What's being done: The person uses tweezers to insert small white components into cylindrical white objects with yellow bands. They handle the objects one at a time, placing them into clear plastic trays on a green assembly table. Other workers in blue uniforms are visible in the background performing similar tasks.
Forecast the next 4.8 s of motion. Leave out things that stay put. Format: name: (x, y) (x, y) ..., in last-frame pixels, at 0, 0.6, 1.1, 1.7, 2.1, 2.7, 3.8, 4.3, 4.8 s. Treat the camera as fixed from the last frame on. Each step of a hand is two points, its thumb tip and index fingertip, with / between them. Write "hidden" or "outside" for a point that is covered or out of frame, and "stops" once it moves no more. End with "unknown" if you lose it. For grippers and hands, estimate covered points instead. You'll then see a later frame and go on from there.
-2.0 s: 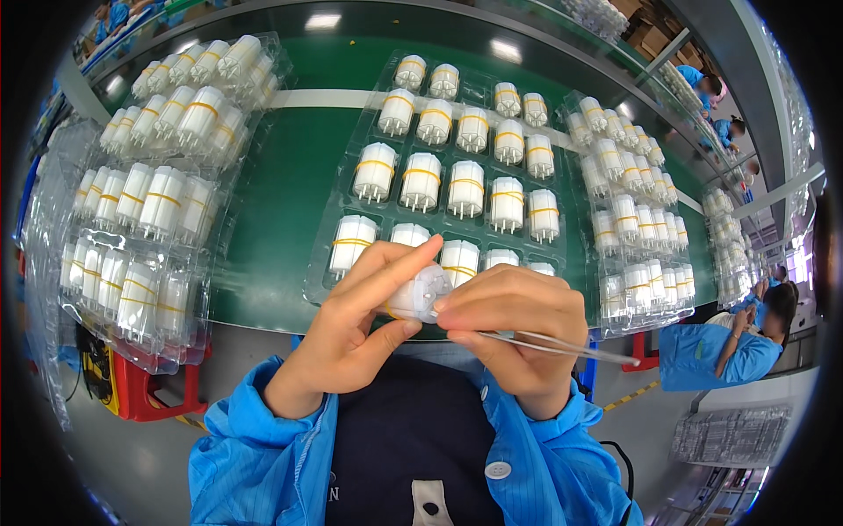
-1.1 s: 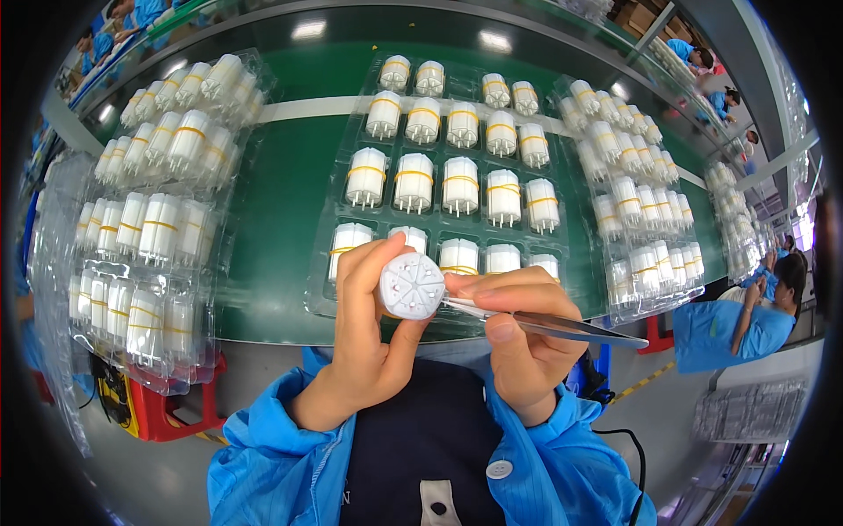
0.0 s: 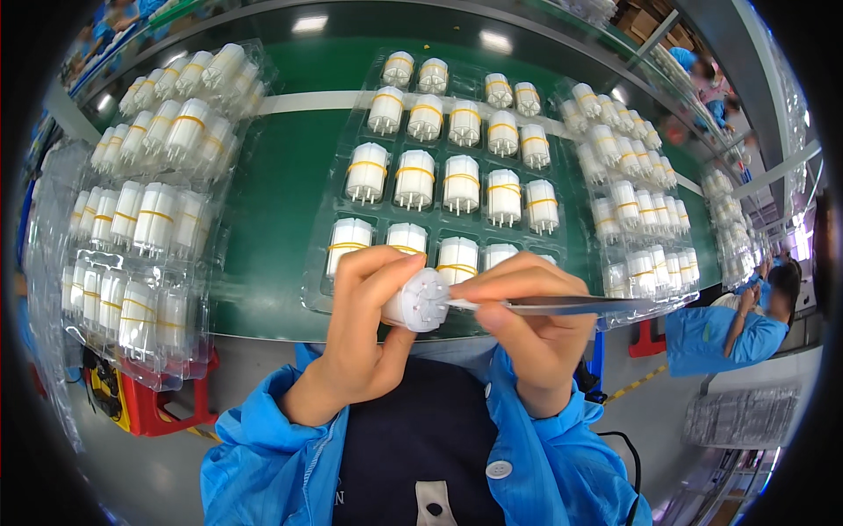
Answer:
metal tweezers with white tips: (548, 306) (539, 318) (536, 317) (532, 302) (541, 308) (535, 290) (540, 304) (532, 293) (529, 284)
left hand: (410, 316)/(417, 258) (428, 331)/(423, 252) (425, 334)/(425, 252) (417, 334)/(433, 248) (409, 329)/(417, 247) (407, 323)/(418, 243) (413, 323)/(423, 239) unknown
right hand: (472, 315)/(475, 288) (455, 326)/(455, 300) (457, 323)/(456, 305) (445, 317)/(443, 299) (456, 322)/(454, 303) (457, 311)/(454, 293) (467, 314)/(467, 290) (453, 303)/(451, 284) (457, 299)/(454, 281)

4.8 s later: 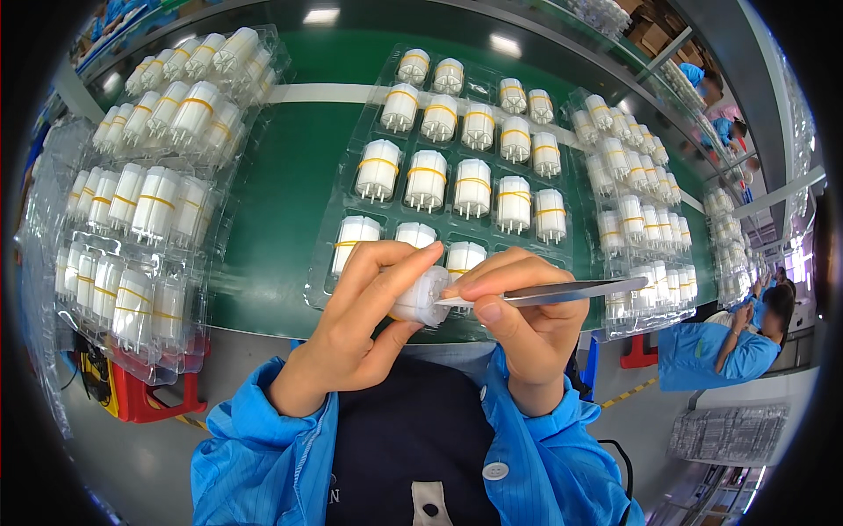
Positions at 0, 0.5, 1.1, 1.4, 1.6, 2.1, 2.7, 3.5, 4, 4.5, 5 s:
metal tweezers with white tips: (543, 295) (540, 297) (547, 304) (543, 308) (541, 309) (540, 300) (537, 301) (536, 306) (543, 304) (535, 315) (534, 321)
right hand: (470, 306)/(468, 288) (462, 305)/(462, 287) (477, 304)/(478, 283) (469, 300)/(470, 279) (467, 300)/(467, 281) (465, 298)/(466, 282) (466, 299)/(466, 280) (460, 300)/(459, 284) (471, 308)/(474, 279) (458, 309)/(460, 282) (450, 310)/(456, 287)

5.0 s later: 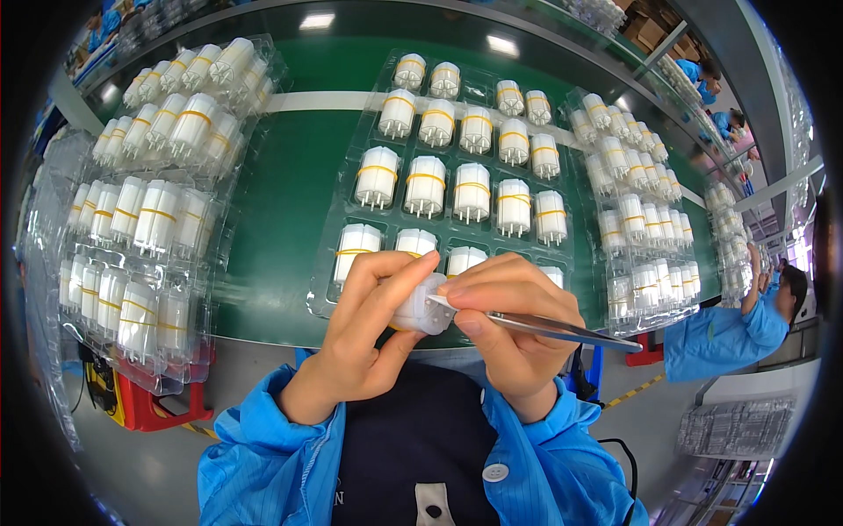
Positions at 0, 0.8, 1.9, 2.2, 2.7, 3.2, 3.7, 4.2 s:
white cylindrical bundle with yellow band: (424, 305) (420, 305) (417, 309) (421, 304) (435, 273) (447, 233) (497, 222) (493, 221)
metal tweezers with white tips: (535, 325) (541, 309) (539, 305) (548, 300) (595, 243) (642, 269) (663, 257) (656, 249)
left hand: (416, 328)/(432, 254) (424, 334)/(428, 255) (415, 334)/(421, 260) (419, 334)/(428, 256) (422, 302)/(449, 218) (475, 275)/(467, 170) (476, 249)/(520, 150) (467, 250)/(513, 152)
right hand: (451, 315)/(456, 293) (463, 308)/(466, 283) (458, 301)/(456, 283) (468, 297)/(466, 280) (511, 263)/(509, 239) (559, 276)/(568, 229) (580, 238)/(595, 203) (569, 233)/(579, 202)

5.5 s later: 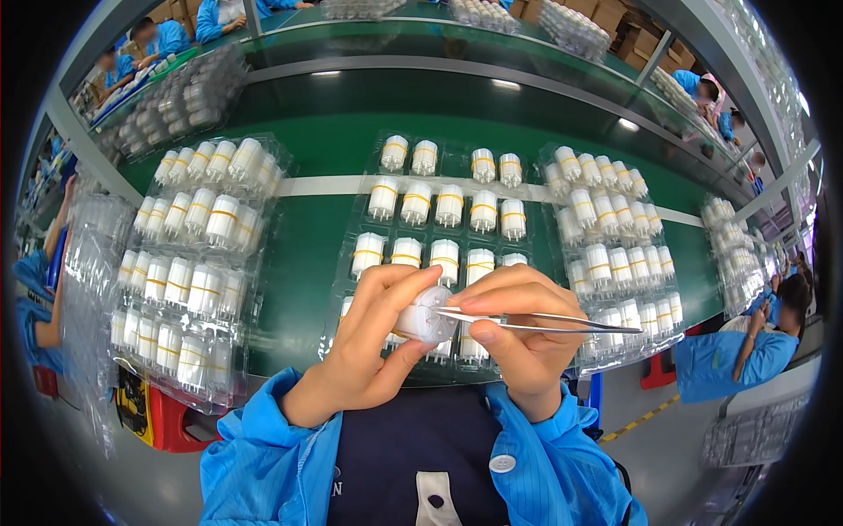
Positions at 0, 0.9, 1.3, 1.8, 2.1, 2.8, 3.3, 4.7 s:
white cylindrical bundle with yellow band: (427, 316) (421, 310) (421, 309) (352, 219) (419, 139) (419, 151) (419, 160) (419, 160)
white cylindrical bundle with yellow band: (483, 166) (483, 166) (483, 166) (483, 166) (483, 166) (482, 166) (497, 153) (439, 330)
metal tweezers with white tips: (537, 322) (529, 329) (546, 296) (582, 300) (573, 306) (555, 305) (566, 311) (539, 341)
left hand: (428, 342)/(434, 269) (416, 330)/(432, 272) (436, 346)/(430, 266) (363, 220)/(359, 181) (433, 157)/(422, 115) (485, 167)/(478, 144) (500, 175)/(494, 120) (437, 345)/(447, 288)
right hand: (464, 324)/(466, 302) (449, 308)/(448, 294) (503, 303)/(495, 277) (548, 292)/(546, 277) (535, 292)/(538, 284) (517, 296)/(521, 287) (534, 297)/(535, 289) (480, 348)/(486, 320)

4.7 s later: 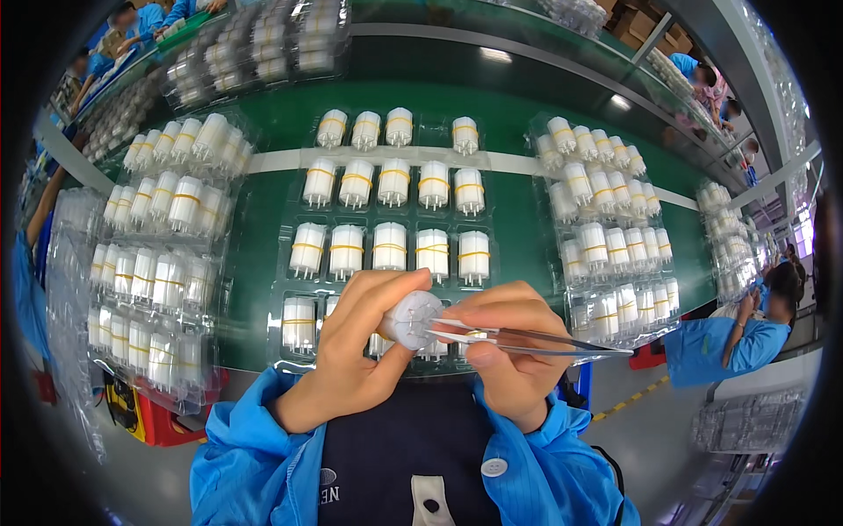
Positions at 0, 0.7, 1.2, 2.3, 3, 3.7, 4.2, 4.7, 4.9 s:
white cylindrical bundle with yellow band: (415, 320) (408, 320) (408, 316) (405, 315) (404, 315) (405, 336) stops
metal tweezers with white tips: (529, 341) (504, 335) (507, 326) (503, 321) (501, 322) (504, 329) (501, 337) (502, 324) (506, 325)
left hand: (414, 337)/(423, 274) (401, 329)/(417, 277) (401, 327)/(413, 275) (407, 334)/(409, 263) (403, 334)/(410, 263) (406, 367)/(420, 278) (406, 372)/(422, 282) (408, 368)/(417, 283) (394, 358)/(421, 280)
right hand: (460, 347)/(466, 314) (435, 339)/(442, 314) (439, 327)/(440, 311) (433, 329)/(433, 311) (431, 331)/(430, 313) (436, 347)/(434, 317) (432, 349)/(430, 328) (436, 333)/(431, 318) (429, 332)/(424, 318)

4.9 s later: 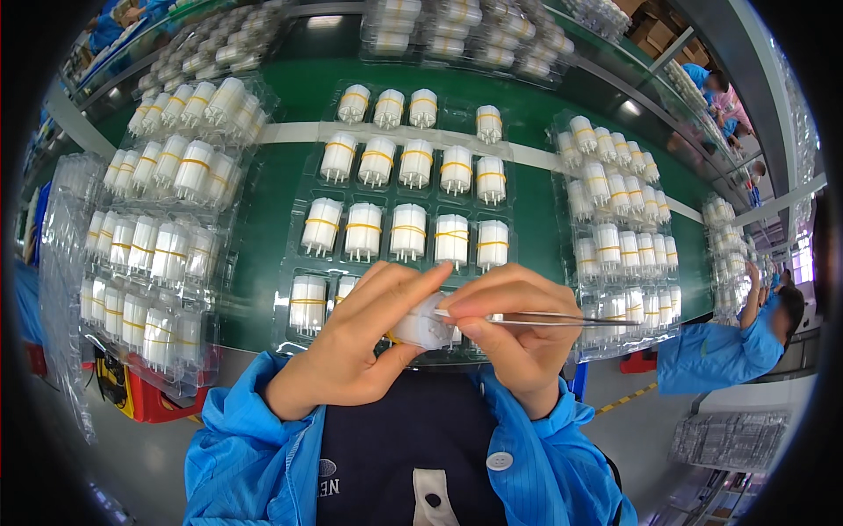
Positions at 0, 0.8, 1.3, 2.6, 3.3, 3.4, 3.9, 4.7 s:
white cylindrical bundle with yellow band: (423, 322) (425, 296) (424, 295) (423, 296) (422, 316) stops
left hand: (412, 346)/(452, 266) (430, 326)/(435, 253) (424, 316)/(433, 255) (412, 320)/(431, 254) (426, 351)/(440, 272) (429, 353)/(442, 275) (428, 359)/(441, 277) (423, 353)/(445, 278)
right hand: (457, 321)/(455, 306) (471, 316)/(474, 290) (464, 314)/(467, 293) (459, 315)/(460, 299) (460, 334)/(463, 307) (455, 335)/(460, 311) (462, 333)/(463, 307) (466, 315)/(465, 298)

